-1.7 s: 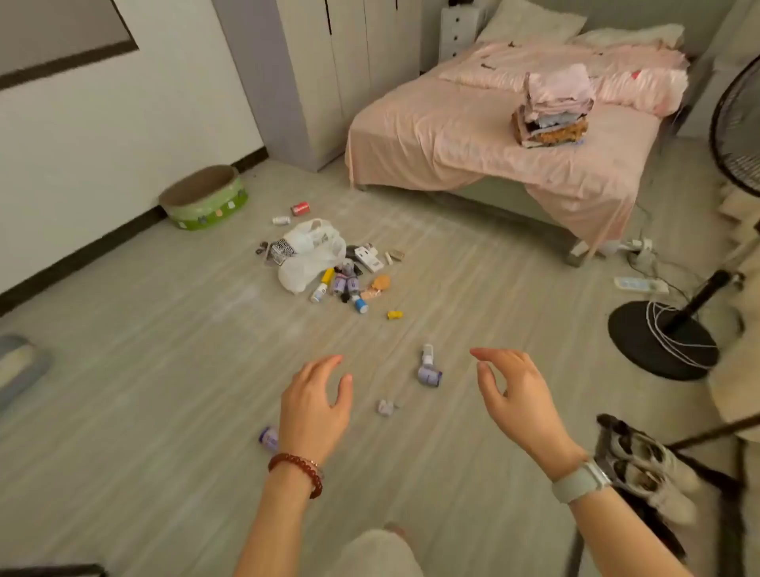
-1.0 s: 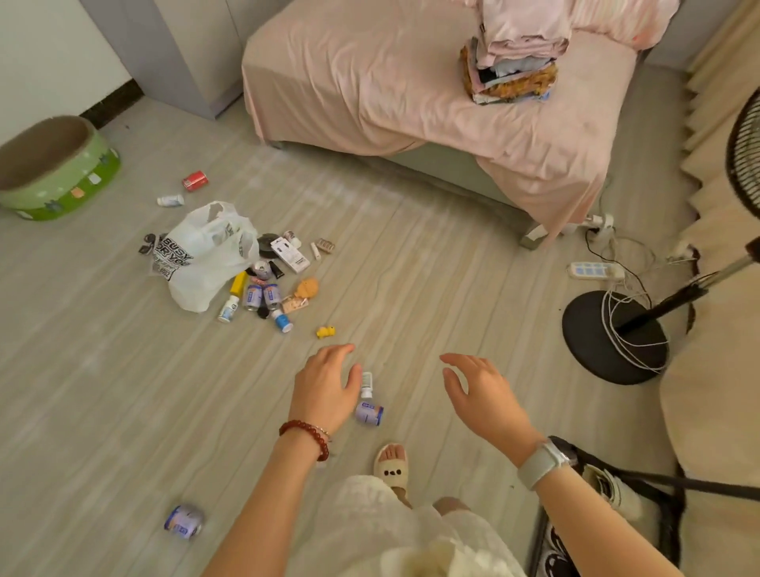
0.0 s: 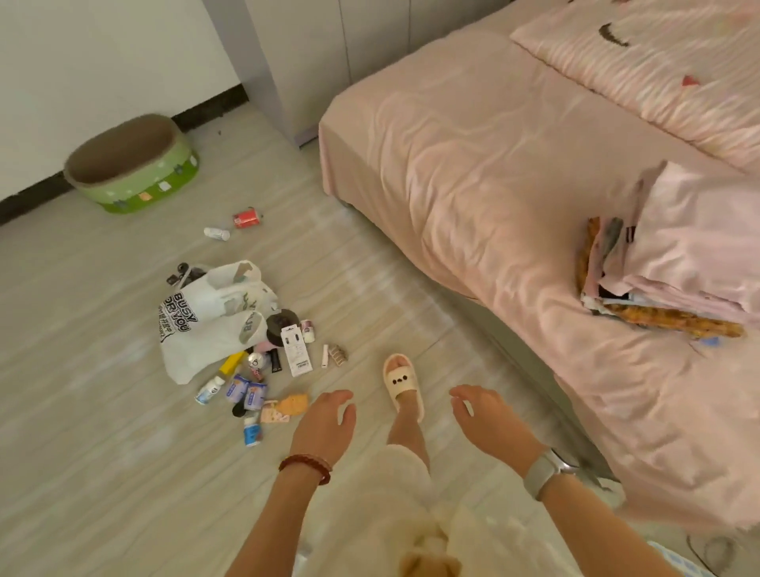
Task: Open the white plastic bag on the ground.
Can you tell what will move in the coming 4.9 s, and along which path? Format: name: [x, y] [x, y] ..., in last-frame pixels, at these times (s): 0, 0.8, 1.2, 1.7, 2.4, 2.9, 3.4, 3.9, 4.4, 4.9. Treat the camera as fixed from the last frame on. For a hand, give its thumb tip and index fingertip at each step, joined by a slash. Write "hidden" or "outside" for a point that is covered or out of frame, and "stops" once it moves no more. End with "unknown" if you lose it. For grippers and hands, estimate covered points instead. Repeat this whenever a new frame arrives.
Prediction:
white printed plastic bag: [211, 321] [211, 321] [211, 321] [211, 321] [219, 312] [202, 316] [199, 306] [209, 307] stops
left hand: [351, 403]/[353, 390] [281, 134]/[275, 138] [210, 132]/[202, 140] [138, 189]/[132, 202] [188, 285]/[180, 306] [173, 318]/[173, 316] [180, 292]/[164, 313] [181, 317]/[182, 310] [178, 318]/[180, 318] [182, 311]/[170, 318]
right hand: [455, 399]/[449, 393] [333, 107]/[329, 114] [238, 97]/[231, 104] [147, 144]/[141, 153] [190, 295]/[191, 289] [158, 300]/[148, 308] [143, 300]/[151, 299] [160, 298]/[162, 302] [189, 303]/[166, 309] [163, 299]/[161, 307]

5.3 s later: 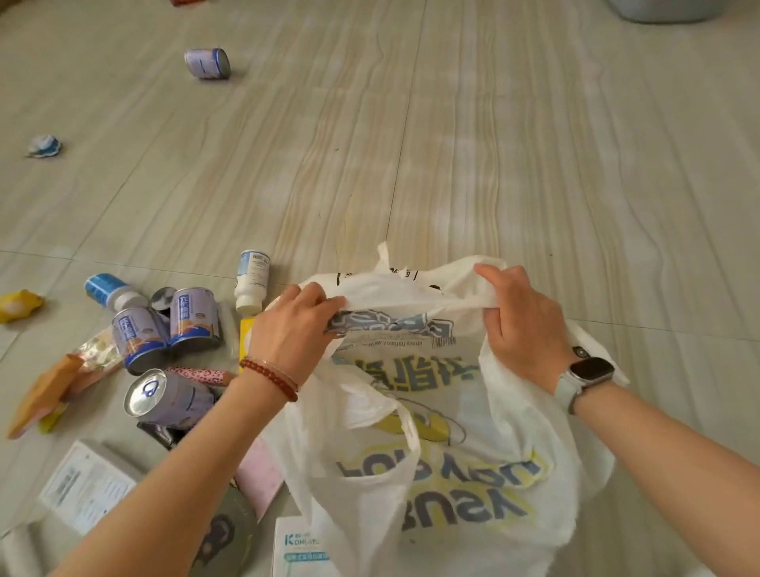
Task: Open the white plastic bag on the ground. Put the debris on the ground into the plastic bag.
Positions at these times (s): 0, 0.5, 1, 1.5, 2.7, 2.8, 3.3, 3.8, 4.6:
white printed plastic bag: [422, 410] [418, 378] [405, 385] [405, 379] [418, 283] [410, 284] stops
flat packet with black label: [561, 411] [561, 411] [561, 411] [561, 411] [561, 411] [561, 411] [531, 405] [519, 433] [473, 503]
white and teal box: [305, 548] [305, 548] [305, 548] [305, 548] [305, 548] [305, 548] outside [340, 546] [340, 537]
left hand: [332, 330]/[336, 309] [339, 309]/[355, 298] [342, 308]/[333, 320] [326, 277]/[316, 316] [423, 262]/[413, 220] [423, 299]/[418, 262] outside/[415, 475] [397, 541]/[400, 478] [363, 520]/[391, 447]
right hand: [486, 301]/[474, 266] [498, 317]/[481, 311] [507, 298]/[494, 283] [489, 272]/[514, 315] [462, 258]/[460, 243] [448, 275]/[439, 254] [469, 471]/[488, 405] [490, 467]/[500, 442] [484, 472]/[493, 448]

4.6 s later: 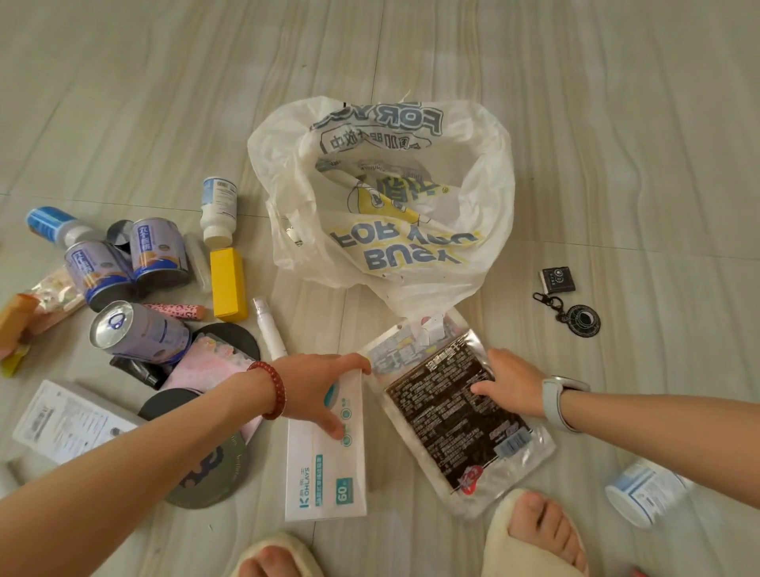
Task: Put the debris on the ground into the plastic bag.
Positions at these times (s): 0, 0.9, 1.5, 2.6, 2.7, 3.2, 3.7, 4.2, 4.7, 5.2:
white printed plastic bag: [386, 200] [386, 200] [386, 200] [420, 143] [415, 145] [396, 170] [401, 198] stops
flat packet with black label: [454, 410] [394, 186] [352, 220] stops
white and teal box: [327, 446] [335, 429] [372, 359] [411, 182] stops
black keychain with charms: [566, 301] [566, 301] [566, 301] [566, 301] [566, 301] [566, 301] [552, 292] [455, 377] [391, 312] [444, 183]
small white spray bottle: [268, 330] [268, 330] [268, 330] [268, 330] [268, 330] [268, 330] [268, 330] [268, 330] [264, 312] [416, 264]
left hand: [348, 431]/[374, 367] [344, 392]/[350, 354] [349, 314]/[344, 297] [299, 163]/[295, 166] [293, 159]/[293, 161] [270, 159]/[271, 158] [411, 262]/[411, 225] [364, 391]/[380, 377] [286, 338]/[277, 324] [394, 300]/[406, 277]
right hand: [463, 387]/[472, 366] [413, 201]/[408, 195] [365, 356]/[362, 317] [418, 256]/[411, 223] [440, 263]/[429, 251] [433, 256]/[424, 262] [543, 305]/[556, 266] [467, 382]/[462, 365] [392, 322]/[385, 301] [446, 183]/[442, 178]

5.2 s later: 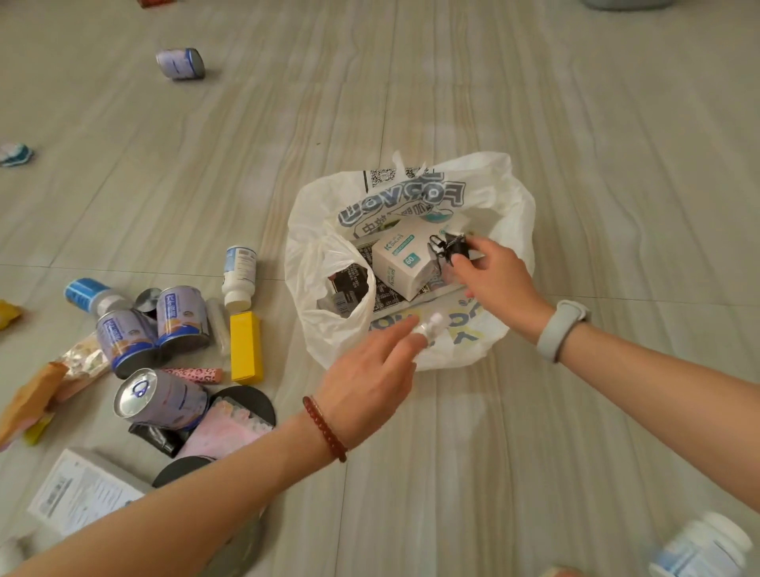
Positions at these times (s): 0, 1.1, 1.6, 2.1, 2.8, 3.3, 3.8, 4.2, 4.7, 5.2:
white printed plastic bag: [406, 256] [406, 256] [406, 256] [406, 256] [406, 256] [406, 256] [414, 241] [409, 302] stops
black keychain with charms: [450, 247] [446, 296] [446, 296] [446, 296] [446, 296] hidden hidden hidden hidden hidden
small white spray bottle: [427, 330] [373, 306] [373, 306] hidden hidden hidden hidden hidden hidden hidden
pink spiral notebook: [226, 432] [233, 448] [281, 447] [362, 352] [469, 272] [470, 307] stops
stack of round coasters: [214, 518] [199, 539] [209, 534] [309, 480] [393, 287] [381, 318] stops
white pill bottle: [701, 550] [701, 550] [701, 550] [701, 550] [701, 550] [701, 550] [701, 550] [701, 550] [701, 550] [697, 469]
left hand: [408, 365]/[419, 341] [199, 507]/[192, 462] [204, 498]/[196, 436] [298, 452]/[300, 426] [402, 279]/[395, 252] [337, 332]/[335, 315] [382, 324]/[379, 319] [421, 410]/[428, 375] [706, 558]/[702, 498] [723, 494]/[716, 419]
right hand: [452, 250]/[448, 245] [249, 476]/[272, 425] [301, 451]/[311, 433] [389, 368]/[397, 354] [475, 295]/[473, 274] [453, 377]/[453, 342] [486, 258]/[487, 271] [524, 375]/[511, 360] outside outside

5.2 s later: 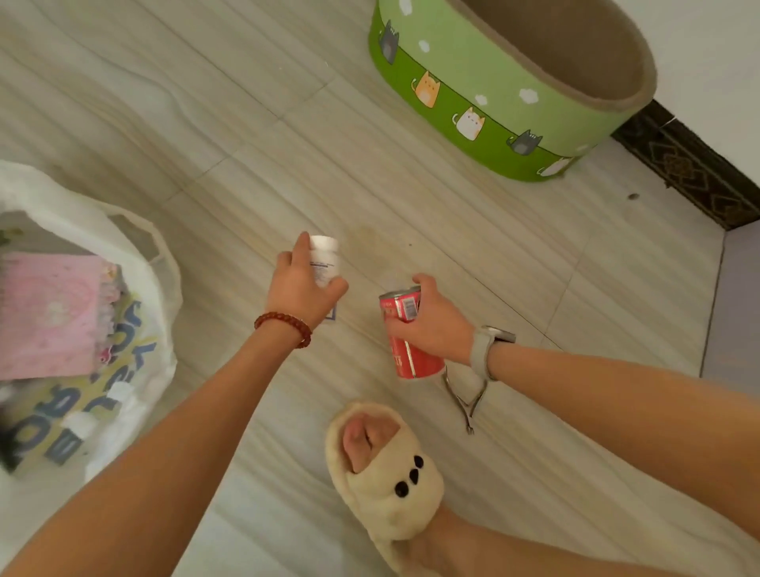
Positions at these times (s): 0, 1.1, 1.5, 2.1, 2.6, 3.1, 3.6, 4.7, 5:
white pill bottle: [322, 274] [60, 411] [69, 429] stops
red can: [411, 333] [89, 309] [126, 303] stops
metal nippers: [467, 404] [467, 404] [467, 404] [404, 362] [122, 304] [41, 345] outside hidden hidden
purple pull-tab can: outside outside outside outside outside outside outside outside [5, 354]
black round coaster: outside outside outside outside outside outside outside [30, 323] [42, 294]
left hand: [339, 277]/[306, 228] [28, 412]/outside [286, 376]/[284, 334] [315, 367]/[316, 328] [73, 398]/[63, 359] outside outside outside [18, 337]/outside
right hand: [384, 319]/[412, 276] [105, 339]/[59, 309] [344, 311]/[351, 283] [404, 365]/[420, 349] [133, 343]/[110, 291] outside outside [26, 289]/[23, 271] [82, 279]/[78, 287]

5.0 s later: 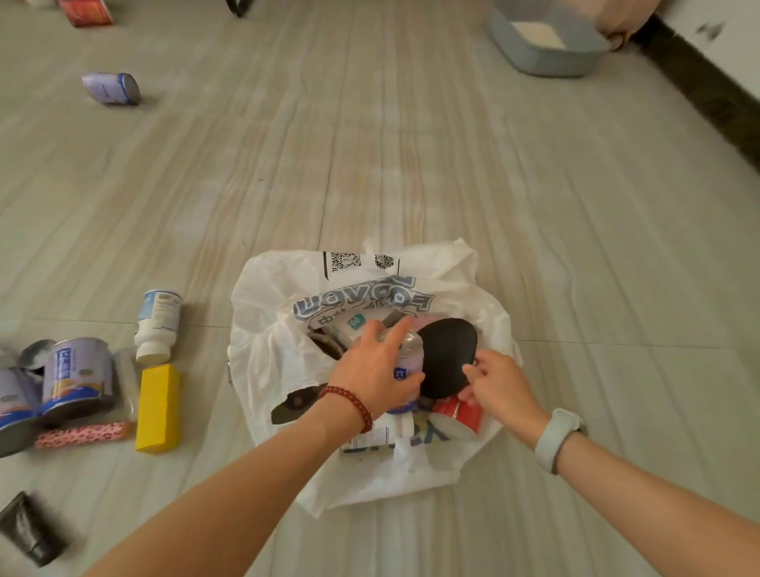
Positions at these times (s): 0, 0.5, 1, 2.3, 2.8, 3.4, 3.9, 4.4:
purple pull-tab can: [401, 371] [395, 364] [382, 395] stops
black round coaster: [445, 357] [443, 357] [426, 374] stops
white barcode package box: outside outside outside [266, 439] [396, 373] [430, 346] [407, 337] [407, 337]
long yellow box: [158, 408] [158, 408] [158, 408] [385, 366] [437, 334] hidden hidden hidden
left hand: [422, 373]/[411, 315] [383, 381]/[393, 339] [98, 454]/[102, 410] [312, 424]/[290, 373] [412, 415]/[403, 349] [400, 406]/[419, 363] [376, 412]/[390, 370] [279, 468]/[289, 471]
right hand: [466, 364]/[457, 365] [425, 398]/[419, 362] [215, 435]/[211, 418] [383, 382]/[388, 382] [457, 345]/[453, 317] [501, 285]/[496, 283] [465, 312]/[464, 295] [430, 370]/[385, 342]

